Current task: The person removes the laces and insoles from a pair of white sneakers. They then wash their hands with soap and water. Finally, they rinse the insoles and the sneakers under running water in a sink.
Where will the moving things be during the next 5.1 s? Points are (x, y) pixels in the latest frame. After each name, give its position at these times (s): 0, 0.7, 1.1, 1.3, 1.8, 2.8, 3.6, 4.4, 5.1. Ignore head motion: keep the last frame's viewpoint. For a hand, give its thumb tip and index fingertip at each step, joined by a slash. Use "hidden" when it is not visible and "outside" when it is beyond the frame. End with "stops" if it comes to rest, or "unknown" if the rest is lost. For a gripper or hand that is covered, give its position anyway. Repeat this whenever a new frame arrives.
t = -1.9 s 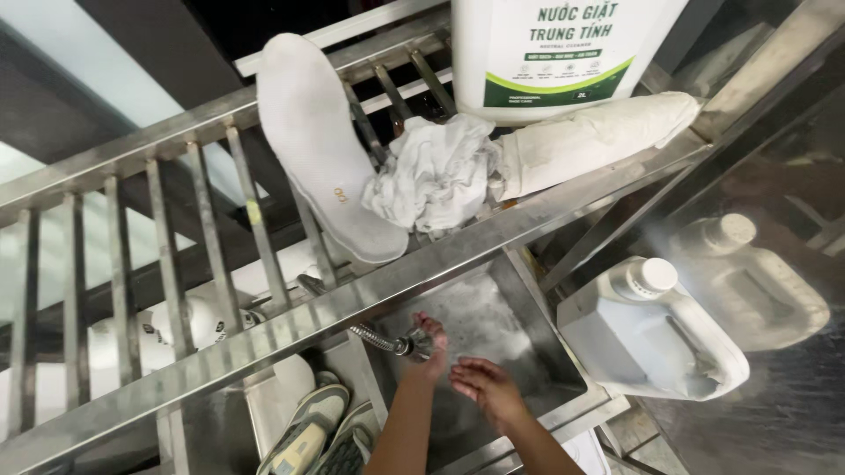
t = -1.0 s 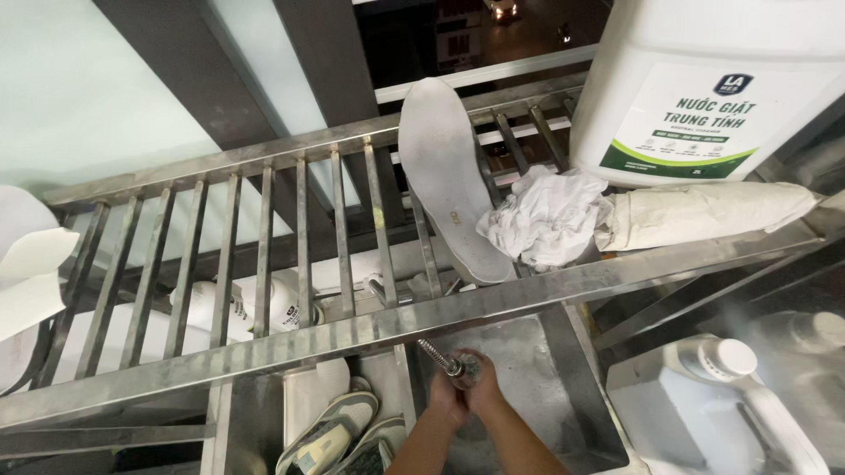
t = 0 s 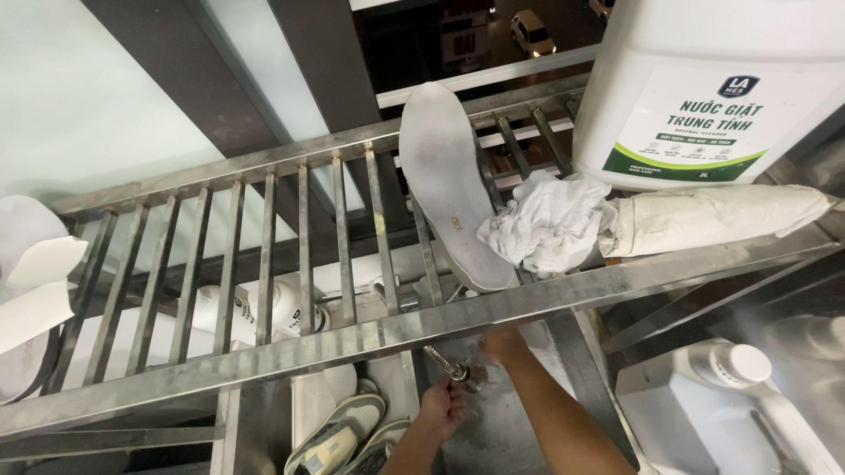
left hand: (450, 375)/(451, 386) (474, 372)/(491, 370) (462, 374)/(478, 369) (449, 374)/(464, 370) (486, 368)/(492, 377) (520, 369)/(515, 343) (482, 346)/(493, 349) (475, 345)/(489, 359) (486, 354)/(480, 361)
right hand: (479, 342)/(490, 338) (503, 379)/(506, 361) (493, 380)/(486, 370) (493, 380)/(491, 362) (531, 323)/(515, 324) (525, 363)/(511, 357) (469, 356)/(470, 358) (512, 370)/(501, 368) (517, 368)/(507, 369)

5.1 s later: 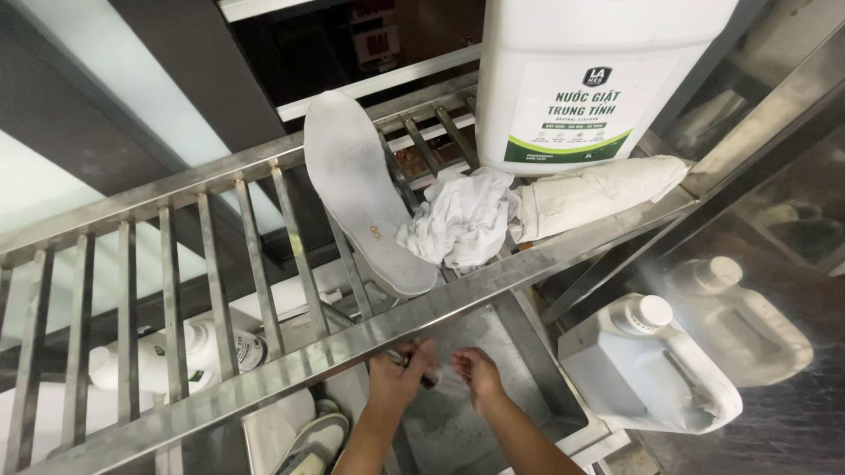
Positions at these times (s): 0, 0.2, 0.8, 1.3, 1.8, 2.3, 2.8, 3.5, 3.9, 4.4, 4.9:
left hand: (430, 344)/(426, 352) (428, 331)/(425, 326) (351, 352)/(370, 338) (355, 406)/(358, 398) (349, 449)/(348, 441) outside outside outside outside outside outside
right hand: (466, 353)/(457, 356) (491, 357)/(481, 361) (486, 373)/(480, 377) (450, 339)/(450, 338) (498, 398)/(498, 387) outside outside outside outside/(269, 467) outside outside

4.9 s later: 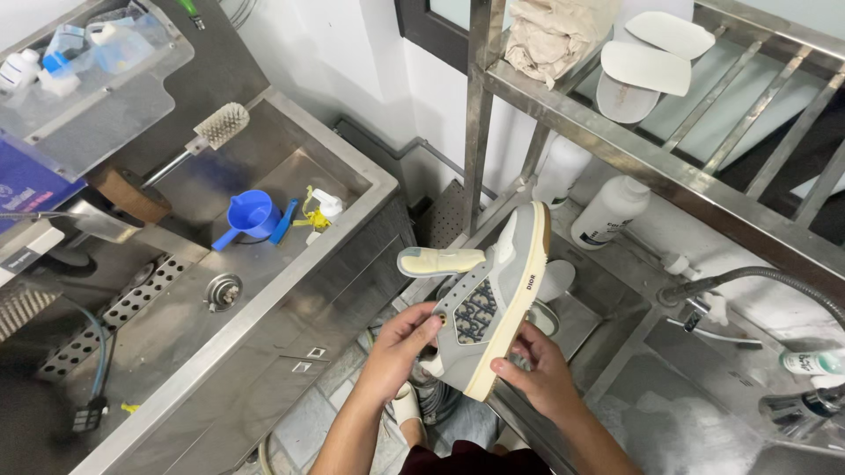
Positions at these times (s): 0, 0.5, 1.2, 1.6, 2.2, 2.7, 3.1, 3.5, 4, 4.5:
grey and white sneaker: (486, 303) (501, 302) (547, 366) (584, 395) (587, 407) (504, 361) (430, 295) (433, 290) (437, 299) (440, 328)
grey and white sneaker: (504, 312) (504, 312) (504, 312) (504, 312) (512, 315) (498, 288) (383, 273) (386, 267) (390, 279) (387, 298)
grey insole with white underside: (556, 280) (556, 280) (556, 280) (556, 280) (556, 280) (556, 280) (556, 280) (556, 280) (556, 280) (559, 312)
grey insole with white underside: hidden hidden hidden hidden hidden hidden (499, 282) (499, 282) (499, 282) (502, 329)
left hand: (436, 318)/(448, 308) (461, 279)/(481, 289) (560, 382)/(561, 367) (506, 316)/(504, 308) (482, 338)/(482, 326) (460, 330)/(474, 312) (394, 312)/(390, 289) (414, 309)/(400, 288) (419, 324)/(401, 297) (500, 407)/(499, 396)
right hand: (497, 362)/(496, 330) (490, 372)/(524, 342) (626, 370)/(607, 372) (673, 402)/(658, 399) (678, 424)/(663, 418) (576, 344)/(563, 343) (459, 253)/(458, 255) (467, 258)/(467, 258) (513, 365)/(517, 332) (533, 325)/(544, 316)

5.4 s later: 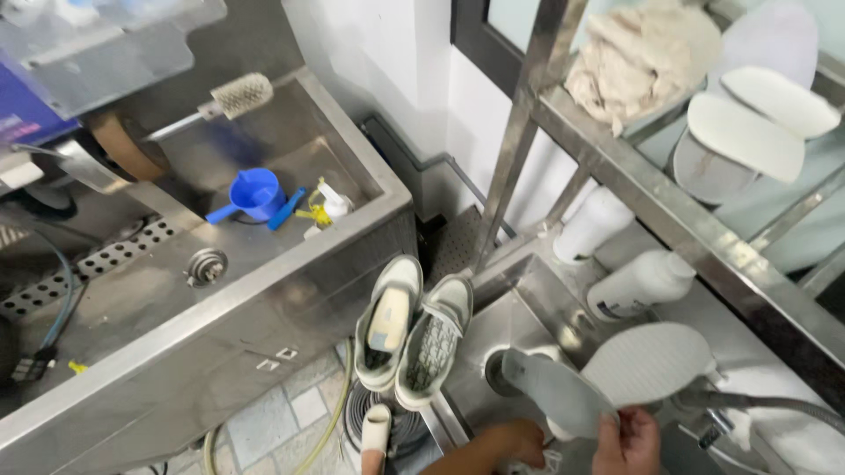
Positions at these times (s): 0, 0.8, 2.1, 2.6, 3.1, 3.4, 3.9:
grey insole with white underside: (644, 365) (638, 338) (413, 318) (437, 319) stops
grey insole with white underside: (557, 392) (379, 296) (388, 361) (403, 357) (416, 353) (422, 351) (422, 351)
bunch of white shoelaces: (535, 459) (379, 293) hidden hidden hidden hidden hidden
left hand: (538, 446)/(537, 433) (375, 337)/(375, 318) (372, 316)/(374, 303) unknown
right hand: (609, 409)/(622, 401) (509, 370)/(546, 354) (389, 343)/(412, 325) outside outside outside outside

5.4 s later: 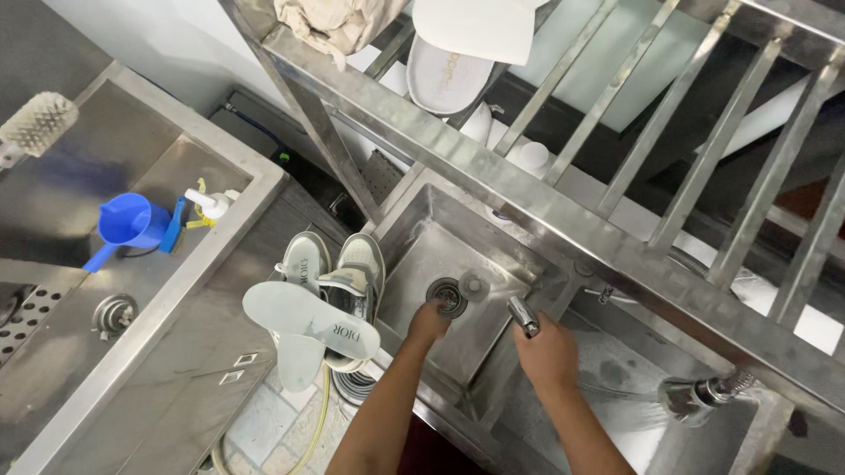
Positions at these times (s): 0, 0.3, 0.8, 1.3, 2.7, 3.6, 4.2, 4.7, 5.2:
chrome hand sprayer: (524, 317) (522, 305) (521, 307) (516, 302) (516, 337) (478, 357) (507, 339) (491, 332) (458, 347)
round metal drain cover: (474, 284) (474, 284) (459, 284) (461, 283) (422, 376) (335, 305) (337, 306) (339, 308) (353, 319)
left hand: (450, 318)/(445, 302) (465, 309)/(462, 290) (470, 287)/(461, 275) (460, 289)/(449, 284) (415, 385)/(412, 364) (315, 319)/(304, 307) (314, 319)/(305, 307) (314, 320)/(309, 307) (326, 324)/(326, 311)
right hand: (521, 319)/(530, 328) (520, 317)/(527, 329) (516, 320)/(522, 332) (510, 317)/(517, 333) (524, 340)/(530, 335) (471, 350)/(474, 353) (496, 323)/(500, 333) (479, 323)/(484, 333) (463, 346)/(472, 349)

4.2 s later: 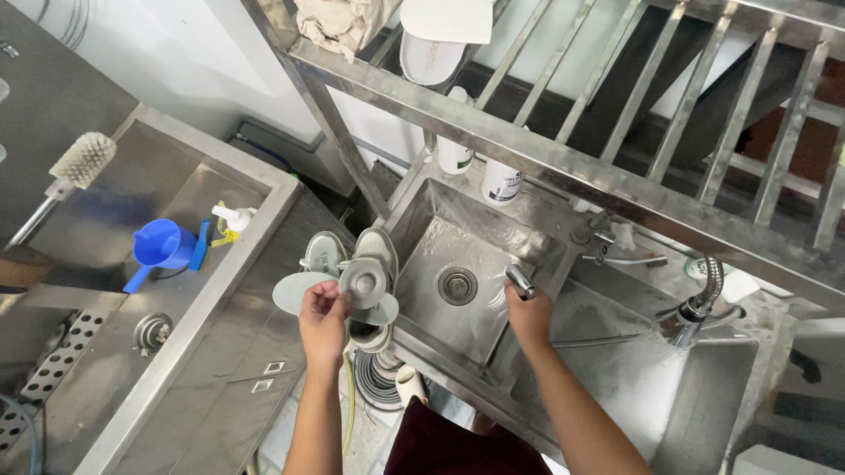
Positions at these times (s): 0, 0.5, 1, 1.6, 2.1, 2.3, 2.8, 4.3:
chrome hand sprayer: (520, 282) (505, 281) (478, 303) (513, 304) (511, 276) (520, 273) (518, 272) (500, 324)
round metal drain cover: (363, 282) (365, 286) (379, 293) (443, 347) (450, 349) (445, 346) (445, 348) (439, 361)
left hand: (345, 294)/(336, 285) (344, 296)/(338, 286) (356, 298)/(354, 287) (424, 353)/(426, 340) (435, 359)/(430, 343) (432, 357)/(425, 341) (432, 358)/(429, 343) (427, 372)/(424, 356)
right hand: (508, 283)/(513, 293) (493, 287)/(499, 297) (481, 313)/(490, 316) (524, 309)/(524, 309) (511, 288)/(522, 284) (514, 279)/(525, 275) (513, 277)/(520, 280) (515, 337)/(517, 327)

